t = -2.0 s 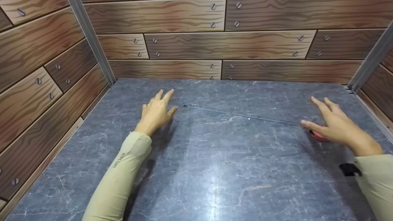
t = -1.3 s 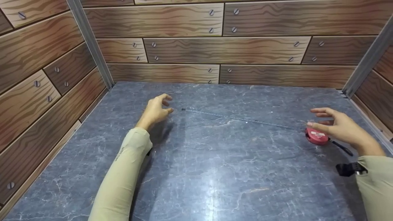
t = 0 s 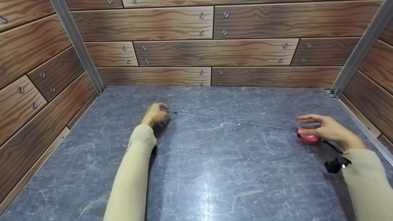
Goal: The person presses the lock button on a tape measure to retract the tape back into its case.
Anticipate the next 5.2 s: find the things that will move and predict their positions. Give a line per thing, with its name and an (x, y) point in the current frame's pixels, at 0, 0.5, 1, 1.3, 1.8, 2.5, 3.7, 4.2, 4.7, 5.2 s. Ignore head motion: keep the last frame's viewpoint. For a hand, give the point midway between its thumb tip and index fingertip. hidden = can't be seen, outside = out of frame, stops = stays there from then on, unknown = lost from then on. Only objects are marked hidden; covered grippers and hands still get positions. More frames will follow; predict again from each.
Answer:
red tape measure: (308, 136) (308, 136) (308, 135) (308, 135) (307, 135) (303, 138) (301, 138) (305, 142) (304, 142) (302, 141)
left hand: (176, 115) (179, 116) (180, 118) (180, 117) (179, 122) (174, 123) (135, 127) (126, 128) stops
right hand: (300, 126) (303, 133) (303, 137) (303, 137) (302, 137) (299, 143) (293, 145) (297, 149) stops

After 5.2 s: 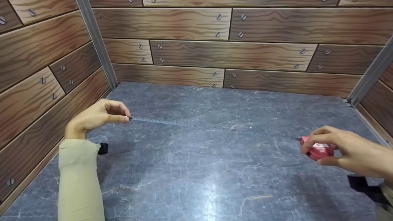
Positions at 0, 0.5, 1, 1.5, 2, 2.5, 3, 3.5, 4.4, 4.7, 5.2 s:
red tape measure: (318, 149) (315, 147) (310, 146) (309, 145) (309, 145) (308, 145) (308, 144) (307, 143) (304, 143) stops
left hand: (138, 122) (138, 122) (140, 122) (142, 123) (145, 123) (148, 124) (150, 125) (153, 126) (158, 127) (160, 128) (161, 128)
right hand: (310, 160) (306, 153) (305, 149) (303, 147) (304, 147) (303, 147) (304, 146) (303, 146) (300, 146) stops

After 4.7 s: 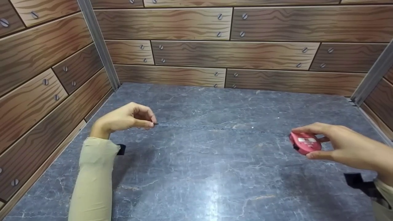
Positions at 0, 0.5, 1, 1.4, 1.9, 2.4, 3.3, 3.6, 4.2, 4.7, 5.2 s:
red tape measure: (306, 143) (304, 143) (302, 144) (300, 142) (298, 141) (296, 140) (290, 141) (289, 141) (287, 141) stops
left hand: (161, 128) (163, 129) (164, 129) (165, 129) (166, 128) (168, 129) (172, 130) (173, 131) (175, 131) (178, 130) (181, 131)
right hand: (301, 146) (300, 147) (298, 146) (296, 145) (294, 144) (292, 144) (288, 145) (286, 144) (284, 145) stops

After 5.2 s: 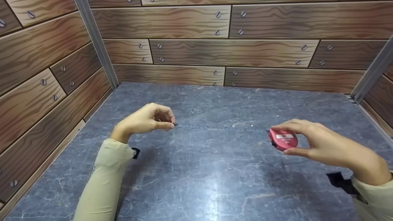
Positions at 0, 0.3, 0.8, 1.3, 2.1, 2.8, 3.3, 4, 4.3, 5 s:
red tape measure: (284, 139) (282, 139) (280, 140) (279, 142) (276, 142) (274, 143) (271, 145) (267, 147) (266, 148) (260, 151)
left hand: (180, 129) (183, 131) (185, 132) (187, 132) (191, 135) (193, 137) (196, 138) (198, 140) (199, 141) (202, 144)
right hand: (281, 143) (281, 144) (278, 144) (275, 147) (273, 147) (271, 149) (268, 149) (265, 151) (263, 152) (258, 156)

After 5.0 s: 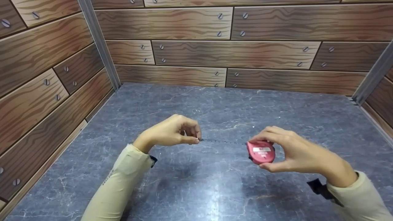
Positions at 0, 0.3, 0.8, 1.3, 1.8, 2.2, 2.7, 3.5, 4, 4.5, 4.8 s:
red tape measure: (262, 152) (260, 153) (259, 153) (257, 154) (255, 157) (254, 157) (252, 159) (249, 161) (246, 163) stops
left hand: (204, 144) (205, 145) (207, 147) (210, 148) (213, 150) (216, 151) (219, 152) (224, 154) (229, 157) (231, 156) (233, 155)
right hand: (259, 157) (258, 157) (257, 157) (256, 159) (254, 161) (252, 162) (251, 163) (252, 167) (249, 169) stops

